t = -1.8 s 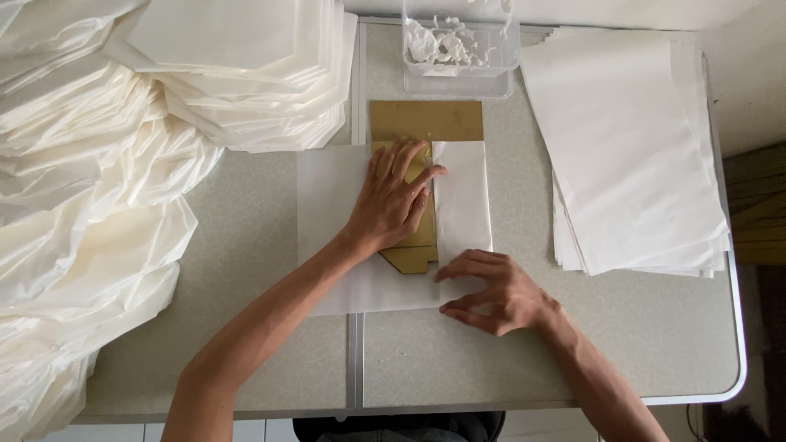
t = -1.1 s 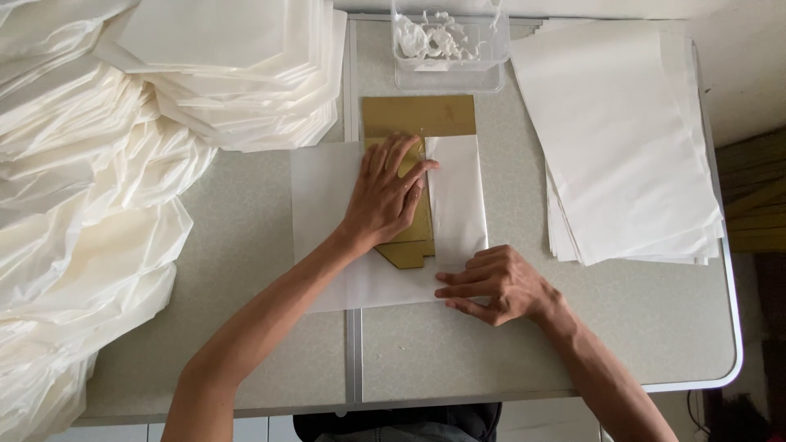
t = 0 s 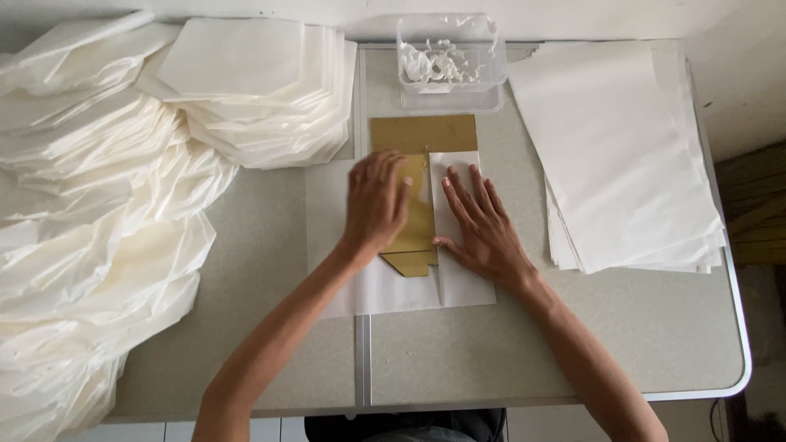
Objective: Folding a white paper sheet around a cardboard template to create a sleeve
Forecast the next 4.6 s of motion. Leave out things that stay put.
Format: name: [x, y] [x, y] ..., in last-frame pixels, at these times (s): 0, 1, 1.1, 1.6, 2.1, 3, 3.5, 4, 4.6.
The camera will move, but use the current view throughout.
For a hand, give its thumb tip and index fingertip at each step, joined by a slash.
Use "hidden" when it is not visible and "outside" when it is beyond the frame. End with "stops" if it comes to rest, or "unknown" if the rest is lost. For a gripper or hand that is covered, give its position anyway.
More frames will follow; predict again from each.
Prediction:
white paper sheet: [400, 233] [412, 234] [408, 232] [414, 235] [416, 233] [435, 230] stops
left hand: [407, 181]/[405, 161] [312, 195]/[265, 169] [325, 190]/[282, 161] [370, 210]/[351, 170] [384, 224]/[373, 181] [390, 223]/[393, 187] [401, 228]/[395, 185] [449, 188]/[427, 148] [442, 163]/[425, 146]
right hand: [427, 243]/[443, 180] [434, 231]/[448, 173] [432, 231]/[447, 173] [434, 229]/[447, 174] [441, 228]/[450, 174] [448, 228]/[449, 177] [458, 216]/[458, 169] [457, 217]/[459, 171] [442, 238]/[460, 180]

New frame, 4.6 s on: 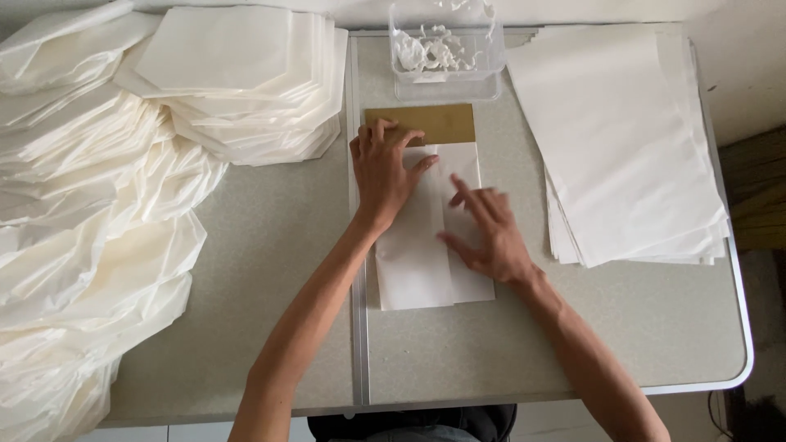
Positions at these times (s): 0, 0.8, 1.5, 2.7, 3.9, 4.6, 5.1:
white paper sheet: [430, 226] [429, 227] [429, 224] [395, 227] [394, 226] [401, 228] [429, 226]
left hand: [437, 156]/[419, 138] [426, 150]/[417, 144] [351, 122]/[366, 136] [367, 246]/[370, 184] [358, 231]/[356, 182] [325, 185]/[307, 157] [424, 182]/[419, 116]
right hand: [438, 235]/[456, 175] [435, 293]/[427, 210] [450, 216]/[458, 168] [435, 233]/[456, 175] [424, 263]/[429, 202] [425, 258]/[431, 200] [442, 271]/[447, 201]

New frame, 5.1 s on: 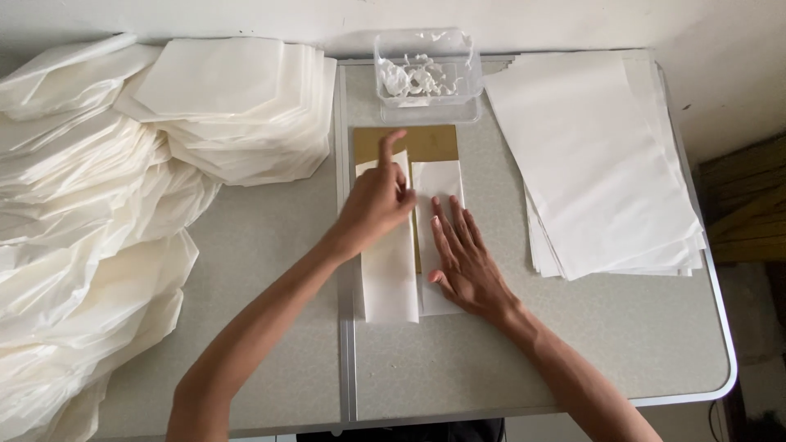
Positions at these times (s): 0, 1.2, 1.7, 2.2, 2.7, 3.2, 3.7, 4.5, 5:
left hand: [406, 199]/[399, 137] [415, 184]/[416, 167] [410, 185]/[416, 159] [406, 175]/[408, 155] [408, 177]/[414, 158] [409, 178]/[415, 160] [404, 175]/[410, 156] [387, 166]/[374, 135] [393, 191]/[353, 175]
right hand: [425, 284]/[428, 216] [426, 287]/[432, 212] [427, 221]/[473, 161] [401, 161]/[459, 92] [412, 250]/[468, 161] [423, 313]/[466, 221] [410, 259]/[451, 173] [451, 189]/[482, 144] [451, 188]/[479, 143]

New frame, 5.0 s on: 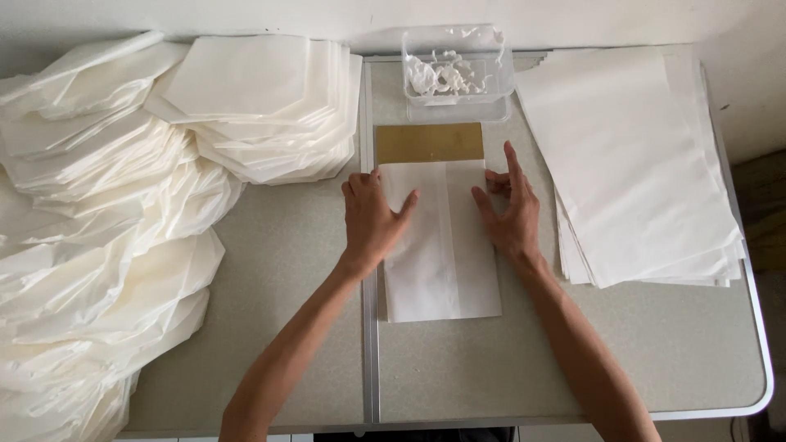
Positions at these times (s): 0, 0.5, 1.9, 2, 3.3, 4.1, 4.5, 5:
white paper sheet: [437, 239] [428, 236] [447, 233] [447, 234] [426, 235] [421, 229] stops
brown cardboard template: [430, 142] [425, 132] [445, 125] [446, 126] [410, 141] stops
left hand: [418, 193]/[378, 176] [400, 184]/[369, 145] [398, 192]/[399, 187] [395, 193]/[397, 186] [436, 216]/[456, 194] [482, 270]/[493, 238] [488, 299]/[484, 226] [492, 303]/[487, 224]
right hand: [478, 191]/[509, 145] [487, 189]/[514, 143] [504, 191]/[521, 155] [506, 190]/[520, 155] [466, 241]/[482, 165] [485, 264]/[504, 184] [478, 266]/[505, 190] [491, 266]/[507, 189]

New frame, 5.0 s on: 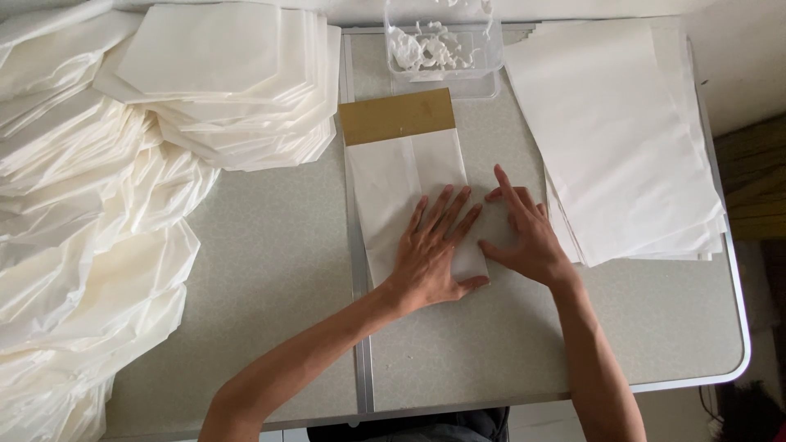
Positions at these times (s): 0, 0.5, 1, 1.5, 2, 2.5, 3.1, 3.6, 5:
white paper sheet: [415, 212] [416, 211] [416, 211] [419, 216] [431, 215] [428, 211] [431, 211] [427, 211] [425, 218]
brown cardboard template: [398, 117] [400, 116] [399, 117] [405, 120] [409, 117] [406, 112] [404, 112] [419, 121] [419, 121]
left hand: [485, 285]/[480, 206] [486, 287]/[481, 206] [489, 286]/[481, 207] [490, 279]/[478, 205] [398, 185]/[396, 147] [399, 177]/[398, 142] [401, 177]/[398, 143] [417, 251]/[424, 221] [405, 292]/[383, 256]
right hand: [484, 249]/[500, 169] [478, 269]/[500, 174] [477, 246]/[508, 165] [482, 289]/[498, 186] [491, 262]/[510, 176] [375, 222]/[390, 148] [376, 298]/[393, 210] [440, 241]/[422, 202] [459, 276]/[438, 212]

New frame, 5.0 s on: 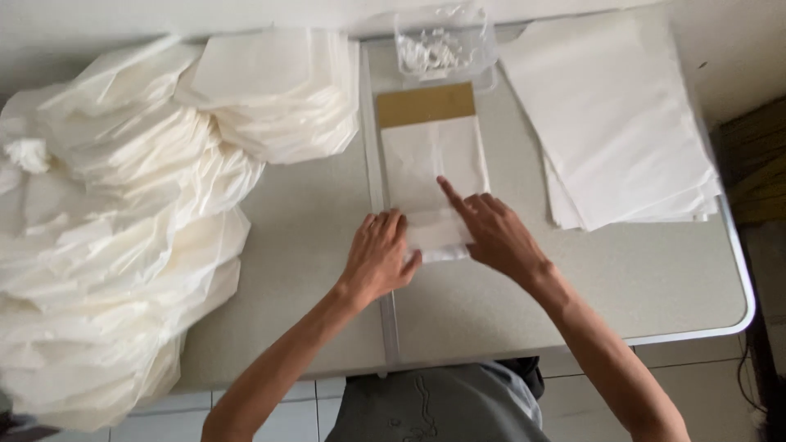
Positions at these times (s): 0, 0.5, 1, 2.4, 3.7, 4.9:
left hand: [421, 253]/[401, 225] [412, 215]/[409, 209] [430, 206]/[424, 201] [441, 222]/[439, 213] [425, 246]/[431, 196] [422, 228]/[412, 217]
right hand: [470, 243]/[446, 183] [444, 216]/[441, 149] [464, 223]/[460, 165] [497, 208]/[483, 169] [489, 213]/[475, 181] [466, 225]/[465, 182]

